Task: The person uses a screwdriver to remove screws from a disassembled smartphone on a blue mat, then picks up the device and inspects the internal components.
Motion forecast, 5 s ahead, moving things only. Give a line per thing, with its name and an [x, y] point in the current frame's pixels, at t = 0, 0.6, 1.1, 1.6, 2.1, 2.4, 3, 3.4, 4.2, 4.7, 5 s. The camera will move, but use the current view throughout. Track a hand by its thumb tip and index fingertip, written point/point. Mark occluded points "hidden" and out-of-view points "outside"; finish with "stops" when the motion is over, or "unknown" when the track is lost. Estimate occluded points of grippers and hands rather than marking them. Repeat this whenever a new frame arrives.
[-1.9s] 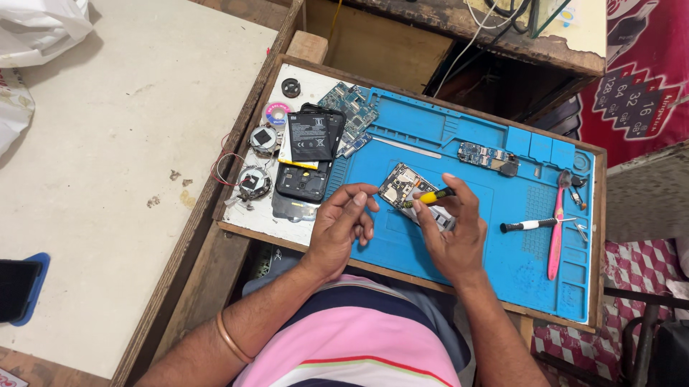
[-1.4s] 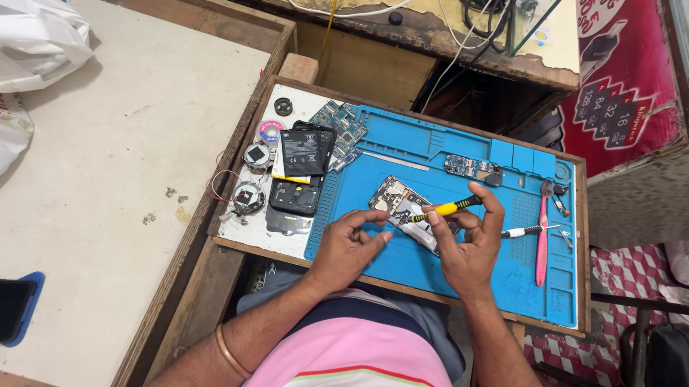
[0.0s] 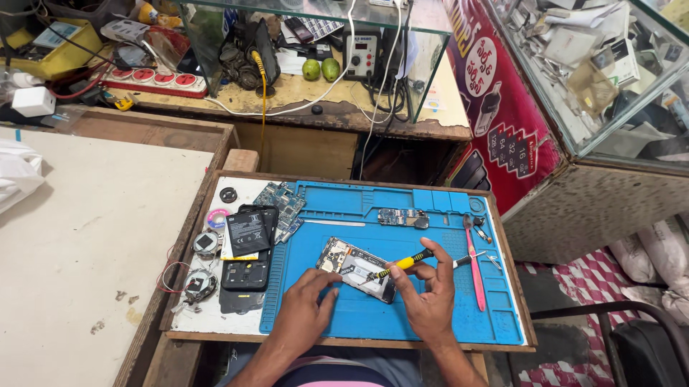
yellow and black screwdriver: [405, 263] [398, 265] [394, 268] [392, 269] [395, 267] [398, 269] [403, 266] [404, 266] [405, 266] [391, 269] [390, 270]
left hand: [337, 289]/[339, 275] [350, 306]/[347, 292] [349, 305]/[347, 293] [349, 302]/[347, 294] [340, 296]/[339, 292] [335, 291]/[333, 305] [334, 291]/[339, 282] [337, 293]/[336, 288] [339, 300]/[333, 299] [344, 299]/[337, 296] [344, 297]/[339, 292]
right hand: [395, 272]/[422, 241] [387, 276]/[413, 242] [383, 278]/[409, 243] [382, 278]/[407, 244] [386, 277]/[413, 243] [388, 277]/[414, 245] [393, 275]/[421, 243] [394, 275]/[421, 244] [395, 274]/[424, 242] [384, 279]/[409, 246] [381, 281]/[407, 247]

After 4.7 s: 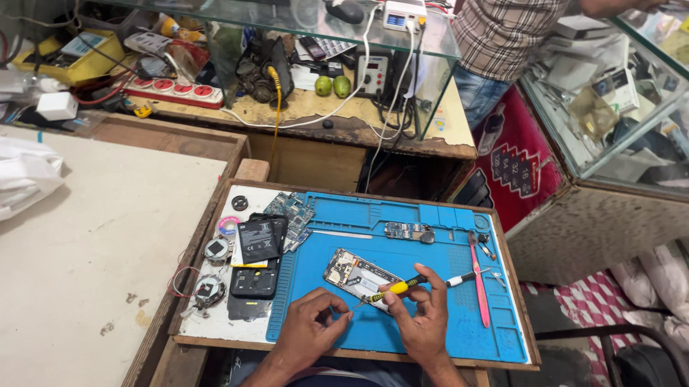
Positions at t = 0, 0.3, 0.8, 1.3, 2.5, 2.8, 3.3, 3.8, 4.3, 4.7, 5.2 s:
left hand: [350, 317]/[343, 313] [350, 315]/[345, 310] [350, 315]/[350, 308] [347, 312]/[348, 304] [346, 307]/[343, 303] [346, 310]/[344, 304] [346, 308]/[345, 302] [344, 309]/[344, 304] [345, 310]/[345, 302] [344, 310]/[344, 304] [353, 314]/[351, 301]
right hand: [390, 298]/[415, 266] [387, 300]/[413, 266] [380, 297]/[403, 262] [384, 293]/[409, 260] [371, 301]/[394, 273] [378, 296]/[404, 265] [378, 296]/[407, 259] [378, 294]/[410, 261] [381, 294]/[413, 261] [383, 294]/[413, 262] [393, 288]/[430, 260]

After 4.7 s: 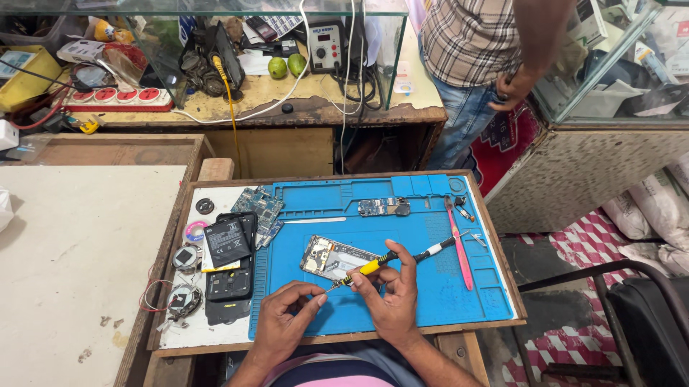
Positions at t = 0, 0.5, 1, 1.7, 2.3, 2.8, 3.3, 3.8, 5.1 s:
yellow and black screwdriver: [369, 268] [382, 262] [387, 258] [382, 269] [380, 272] [421, 246] [435, 248] [426, 250] [407, 242]
left hand: [322, 300]/[323, 294] [332, 302]/[329, 290] [332, 304]/[330, 293] [331, 307]/[330, 297] [333, 308]/[333, 298] stops
right hand: [358, 279]/[386, 242] [369, 271]/[402, 237] [378, 263]/[397, 235] [368, 276]/[399, 243] [367, 282]/[397, 246] [408, 254]/[448, 222] [425, 253]/[455, 229] [418, 253]/[442, 230] [393, 248]/[410, 218]

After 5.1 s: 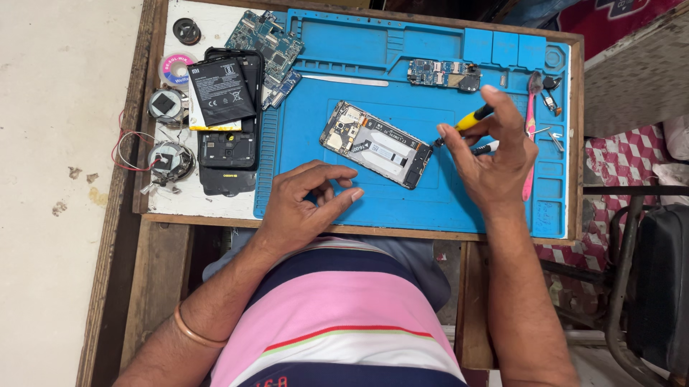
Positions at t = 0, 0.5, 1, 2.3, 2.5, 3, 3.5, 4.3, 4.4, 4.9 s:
left hand: [356, 197]/[355, 176] [355, 196]/[354, 176] [354, 197]/[353, 176] [285, 157]/[304, 129] [289, 157]/[306, 132] [330, 169]/[330, 145] [333, 171]/[332, 149] [338, 171]/[338, 151] [349, 183]/[349, 159] [353, 184]/[377, 110]
right hand: [441, 126]/[488, 86] [436, 131]/[485, 93] [437, 125]/[488, 95] [434, 139]/[474, 105] [435, 140]/[479, 107] [432, 137]/[477, 99] [443, 136]/[491, 99] [441, 133]/[492, 101] [447, 137]/[496, 107] [447, 137]/[491, 109]

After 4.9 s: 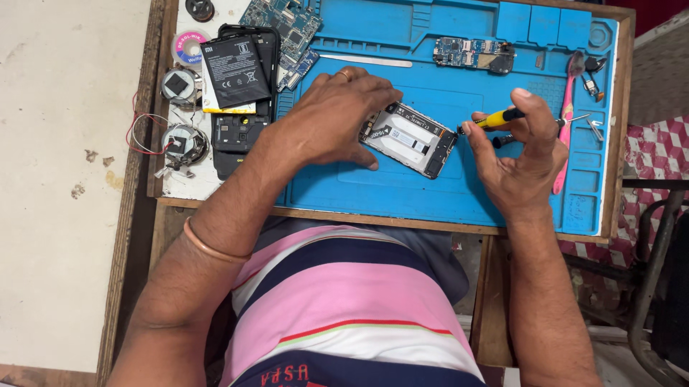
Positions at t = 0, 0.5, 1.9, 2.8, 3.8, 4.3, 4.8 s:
yellow and black screwdriver: [495, 119] [563, 119] [523, 117] [529, 115] [534, 136] [393, 149] [412, 140]
opened smartphone: [401, 134] [403, 139] [405, 144] [406, 141] [393, 147] [371, 140] [371, 140]
left hand: [368, 170]/[396, 94] [369, 167]/[399, 101] [369, 166]/[407, 107] [369, 165]/[404, 104] [370, 167]/[388, 110] [324, 167]/[327, 143] [334, 175]/[333, 158]
right hand: [469, 123]/[520, 93] [529, 137]/[630, 118] [495, 124]/[551, 100] [496, 121]/[500, 115] [502, 152]/[589, 128] [379, 156]/[416, 125] [391, 150]/[439, 114]

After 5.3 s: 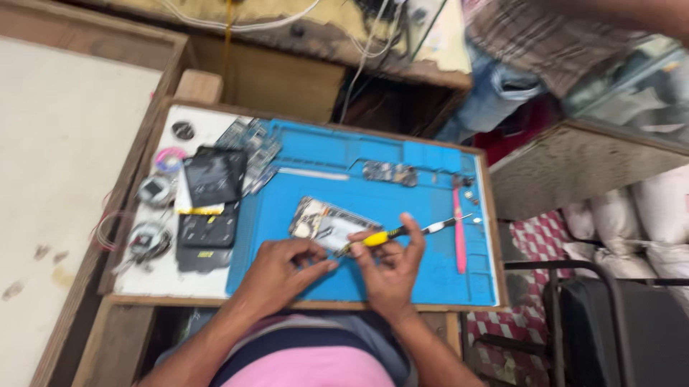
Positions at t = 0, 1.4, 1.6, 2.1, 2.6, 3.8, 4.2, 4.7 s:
yellow and black screwdriver: [376, 239] [385, 252] [387, 250] [394, 254] [390, 258] [391, 257] [391, 258] [386, 261]
left hand: [332, 268]/[322, 259] [334, 272]/[330, 266] stops
right hand: [358, 249]/[401, 217] [367, 258]/[409, 229] [371, 258]/[415, 228] [376, 262]/[423, 235] [373, 263]/[417, 240] [373, 262]/[416, 245] [374, 262]/[416, 245] [369, 265]/[411, 244]

